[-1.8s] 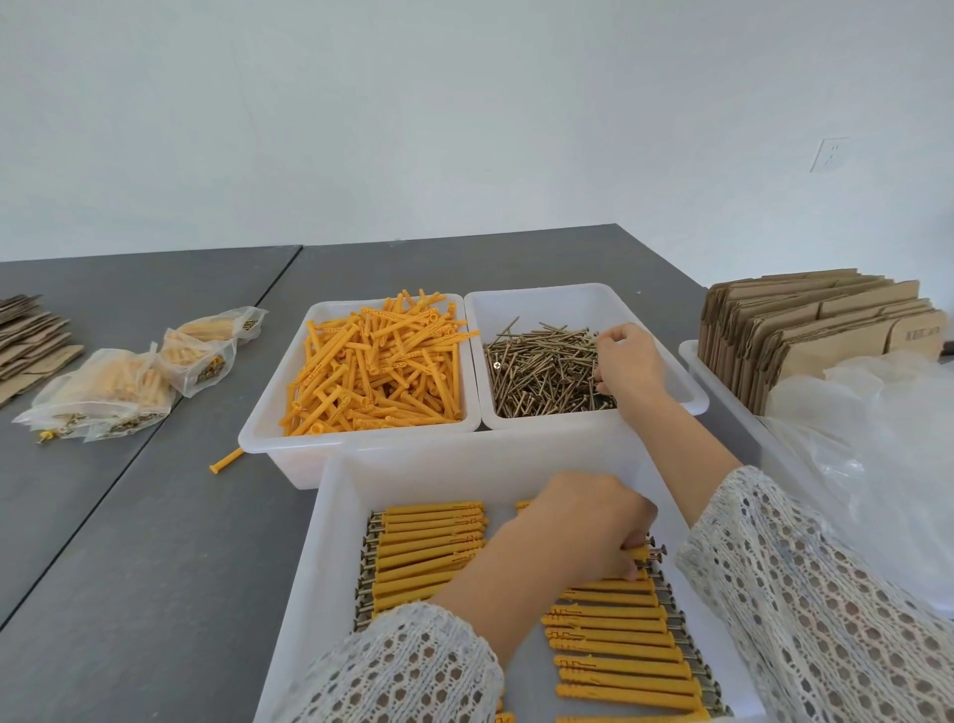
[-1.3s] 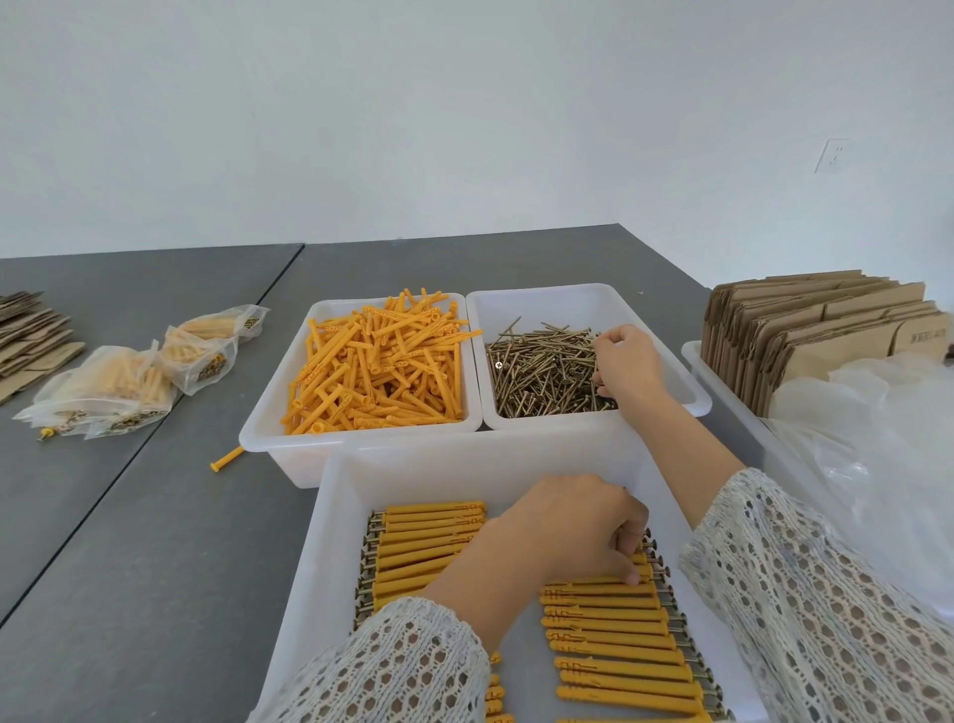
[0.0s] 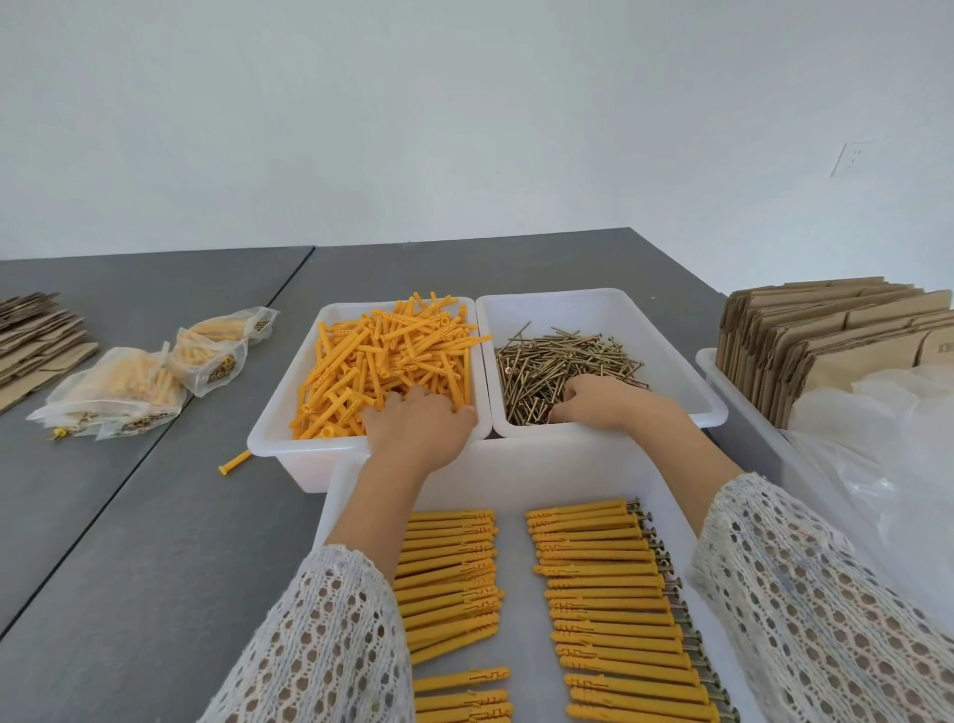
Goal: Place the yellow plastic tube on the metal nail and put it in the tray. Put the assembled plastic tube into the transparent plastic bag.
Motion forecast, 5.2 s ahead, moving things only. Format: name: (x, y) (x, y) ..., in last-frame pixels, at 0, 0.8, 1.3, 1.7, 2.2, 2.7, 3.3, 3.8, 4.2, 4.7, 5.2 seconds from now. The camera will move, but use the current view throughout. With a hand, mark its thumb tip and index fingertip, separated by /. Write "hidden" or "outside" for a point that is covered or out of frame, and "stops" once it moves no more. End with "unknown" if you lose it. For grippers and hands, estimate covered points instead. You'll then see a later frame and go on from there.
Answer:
yellow plastic tube: hidden (465, 378) (482, 376) (508, 378) (549, 382) (656, 567) hidden hidden hidden hidden hidden
metal nail: hidden (550, 334) (507, 347) (535, 336) (573, 321) (673, 557) hidden hidden hidden hidden hidden
left hand: (462, 404)/(448, 422) (482, 364)/(482, 353) (508, 375)/(470, 403) (487, 363)/(471, 379) (570, 344)/(558, 372) (657, 574)/(627, 546) (664, 591)/(629, 547) (685, 566)/(638, 549) outside/(732, 684) (710, 617)/(698, 572) (724, 427)/(751, 457)
right hand: (551, 412)/(570, 419) (567, 334)/(562, 336) (518, 306)/(515, 331) (485, 353)/(488, 364) (614, 306)/(577, 349) (607, 356)/(584, 354) (592, 346)/(568, 362) (922, 461)/(906, 448) outside outside outside

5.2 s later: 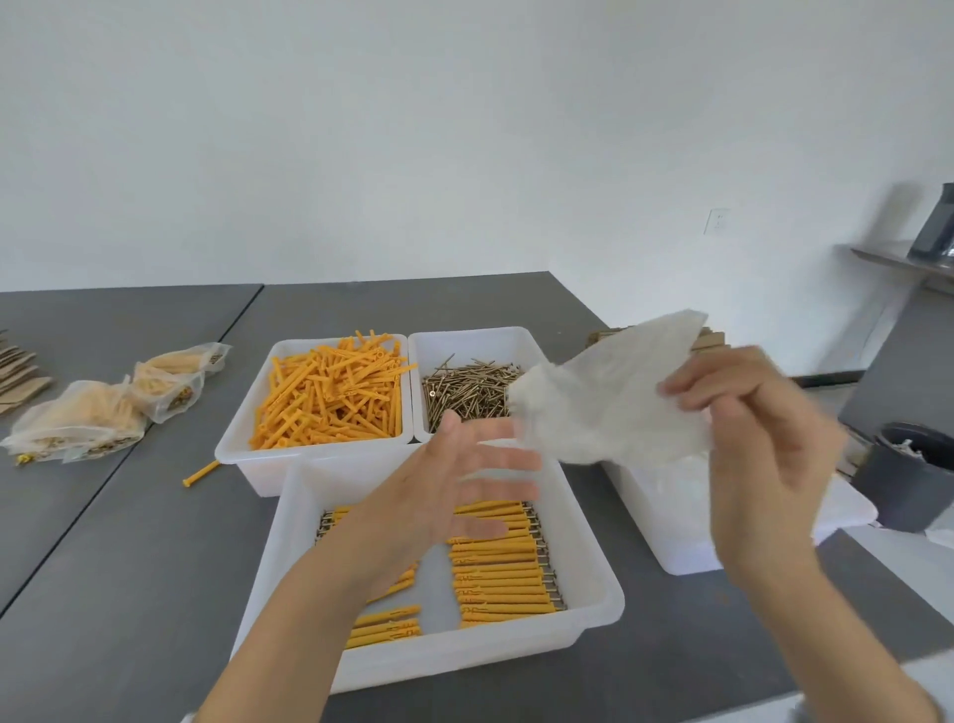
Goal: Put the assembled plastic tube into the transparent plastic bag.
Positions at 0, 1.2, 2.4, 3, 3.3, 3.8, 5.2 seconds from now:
transparent plastic bag: (611, 400) (424, 446) (455, 466) (488, 471) (492, 469) (485, 460) (434, 474)
left hand: (469, 405)/(532, 432) (352, 420)/(386, 422) (386, 438)/(402, 412) (422, 447)/(431, 409) (424, 445)/(430, 410) (388, 433)/(410, 450) (447, 502)/(427, 411)
right hand: (709, 399)/(684, 407) (474, 488)/(473, 409) (506, 432)/(486, 477) (556, 427)/(552, 472) (576, 412)/(566, 459) (583, 434)/(568, 467) (458, 428)/(446, 443)

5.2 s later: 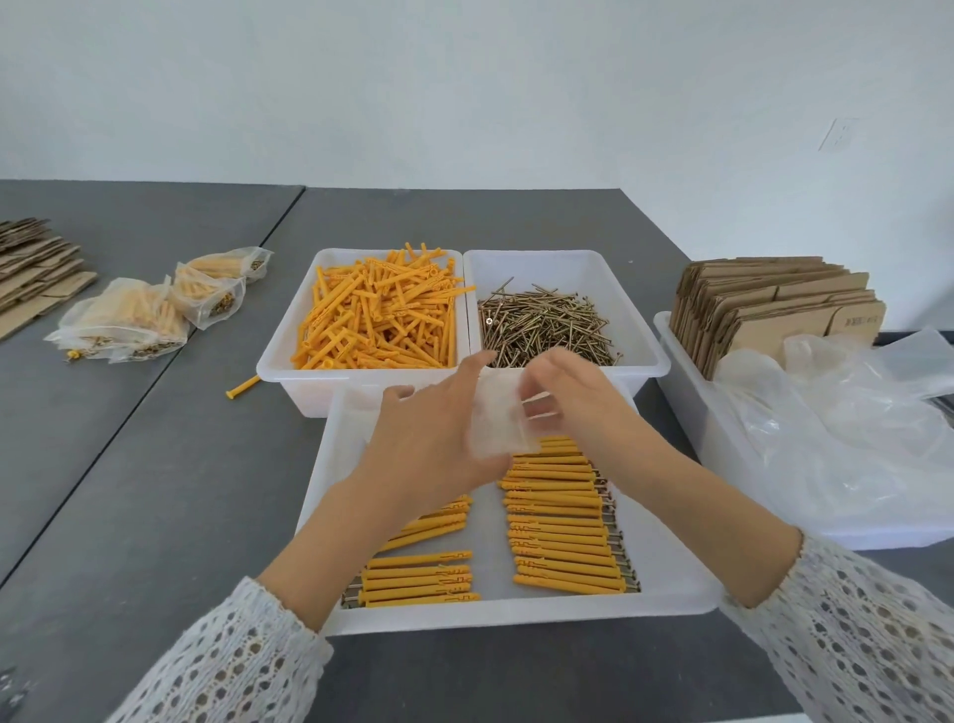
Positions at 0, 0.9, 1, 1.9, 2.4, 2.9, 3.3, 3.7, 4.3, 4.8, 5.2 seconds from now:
transparent plastic bag: (499, 417) (473, 457) (473, 458) (481, 462) (440, 437) (447, 458) (452, 468) (457, 473) (448, 460) (452, 475) (452, 486)
bunch of yellow tubes with nails: hidden (537, 479) (533, 480) (482, 467) (461, 460) (461, 491) (454, 497) (449, 512) hidden hidden hidden
bunch of yellow tubes with nails: hidden hidden hidden hidden hidden (536, 464) (543, 424) (497, 425) (466, 446) hidden hidden
left hand: (513, 450)/(496, 343) (500, 483)/(498, 390) (502, 481)/(497, 393) (525, 449)/(531, 425) (468, 374)/(490, 397) (475, 394)/(495, 394) (476, 405)/(503, 405) (488, 424)/(516, 424) (471, 401)/(503, 388) (480, 411)/(520, 438) (490, 428)/(522, 444)
right hand: (530, 367)/(515, 382) (563, 486)/(565, 475) (566, 494)/(560, 477) (522, 402)/(514, 414) (567, 476)/(556, 452) (563, 483)/(555, 454) (577, 424)/(584, 441) (532, 399)/(527, 417) (570, 402)/(548, 417) (505, 396)/(491, 405) (488, 416)/(487, 414)

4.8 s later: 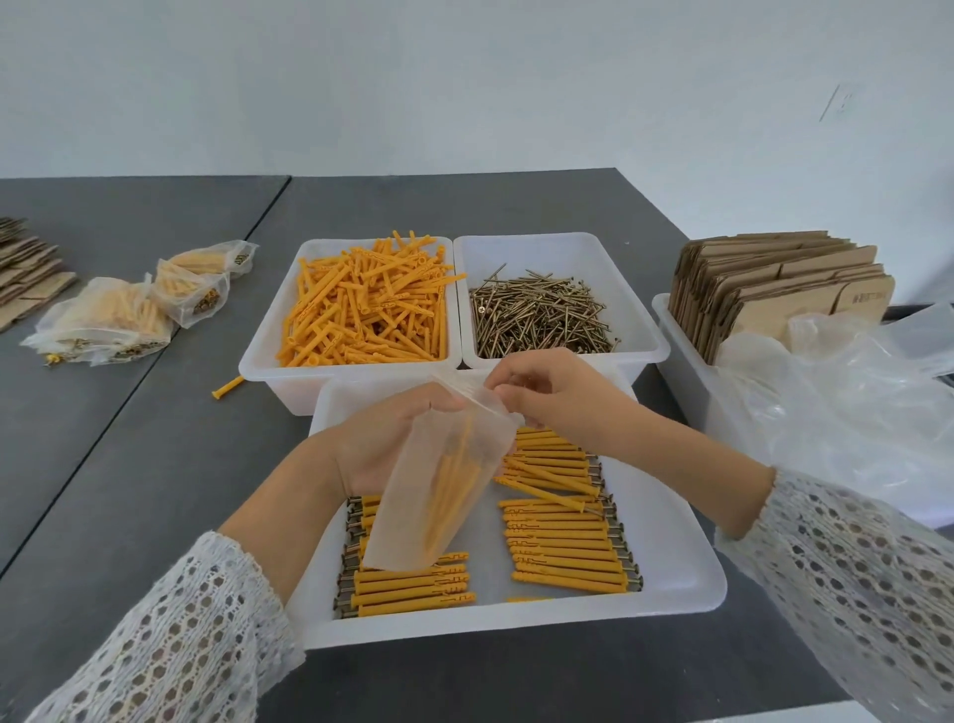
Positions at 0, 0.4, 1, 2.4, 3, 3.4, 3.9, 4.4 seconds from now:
transparent plastic bag: (443, 474) (444, 484) (448, 482) (447, 498) stops
bunch of yellow tubes with nails: hidden hidden hidden hidden (545, 433) (533, 442) (534, 434) (502, 438)
left hand: (470, 407)/(513, 433) (480, 424)/(516, 438) (480, 424)/(500, 438) (481, 455)/(509, 455) (473, 444)/(506, 444) (472, 445)/(504, 439) (471, 445)/(504, 437) (475, 451)/(509, 449)
right hand: (497, 389)/(483, 399) (481, 410)/(479, 408) (537, 421)/(546, 432) (512, 443)/(523, 459) (541, 399)/(534, 415) (565, 444)/(549, 424) (574, 434)/(554, 427) (534, 410)/(545, 432)

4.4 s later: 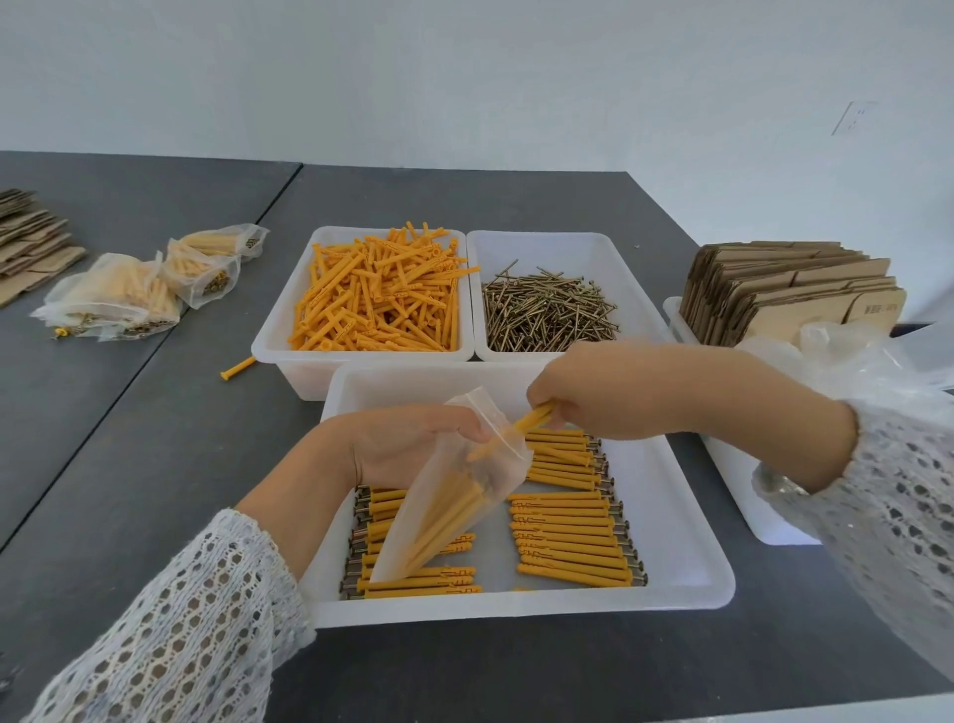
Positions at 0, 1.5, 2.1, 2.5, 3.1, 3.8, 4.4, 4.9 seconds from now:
bunch of yellow tubes with nails: hidden (542, 446) (538, 427) (545, 437) (536, 410) hidden hidden hidden
left hand: (490, 440)/(522, 441) (487, 433)/(515, 435) (488, 429)/(516, 432) (486, 431)/(514, 435) (491, 434)/(520, 439) (492, 435)/(531, 420) (486, 426)/(514, 428) (485, 425)/(513, 428)
right hand: (548, 402)/(558, 425) (545, 450)/(549, 431) (572, 437)/(562, 431) (560, 438)/(573, 439) (566, 396)/(573, 421) (503, 423)/(472, 429) (564, 458)/(563, 447) (566, 448)/(561, 440)

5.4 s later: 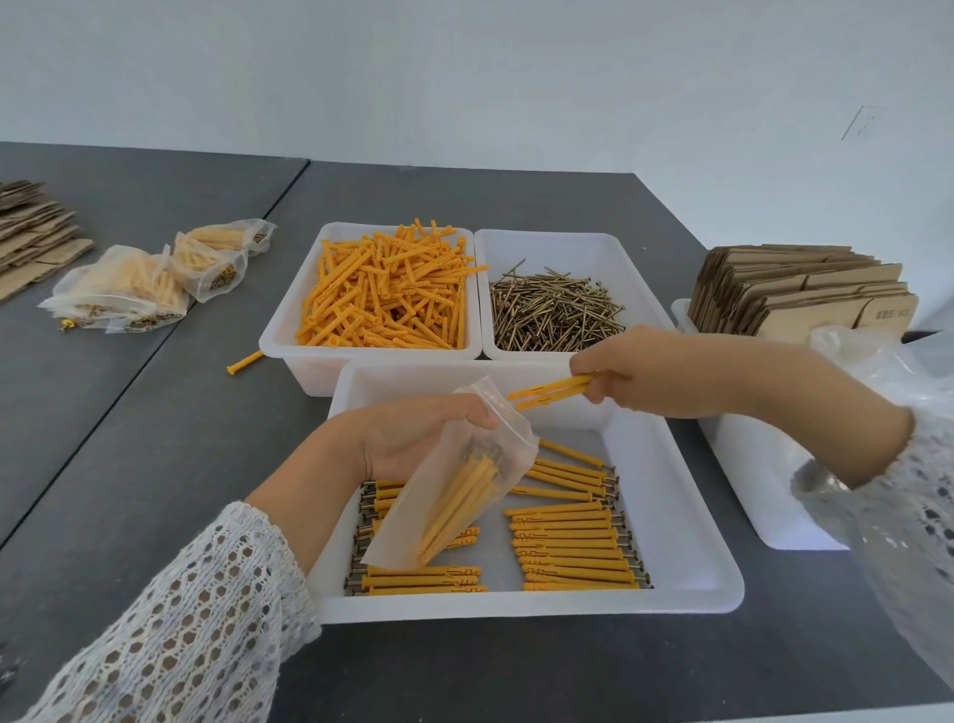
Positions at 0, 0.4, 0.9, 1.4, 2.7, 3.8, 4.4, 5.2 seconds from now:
bunch of yellow tubes with nails: (550, 392) (470, 448) hidden hidden hidden hidden hidden hidden
bunch of yellow tubes with nails: hidden hidden (572, 460) (558, 456) (549, 390) hidden hidden hidden
bunch of yellow tubes with nails: hidden hidden hidden hidden (564, 481) (564, 481) (538, 480) (559, 468)
right hand: (597, 374)/(596, 403) (519, 411)/(513, 433) (530, 390)/(500, 415) (575, 446)/(579, 454) (574, 368)/(582, 391) (556, 385)/(523, 399) (543, 481)/(557, 468) (552, 465)/(568, 477)

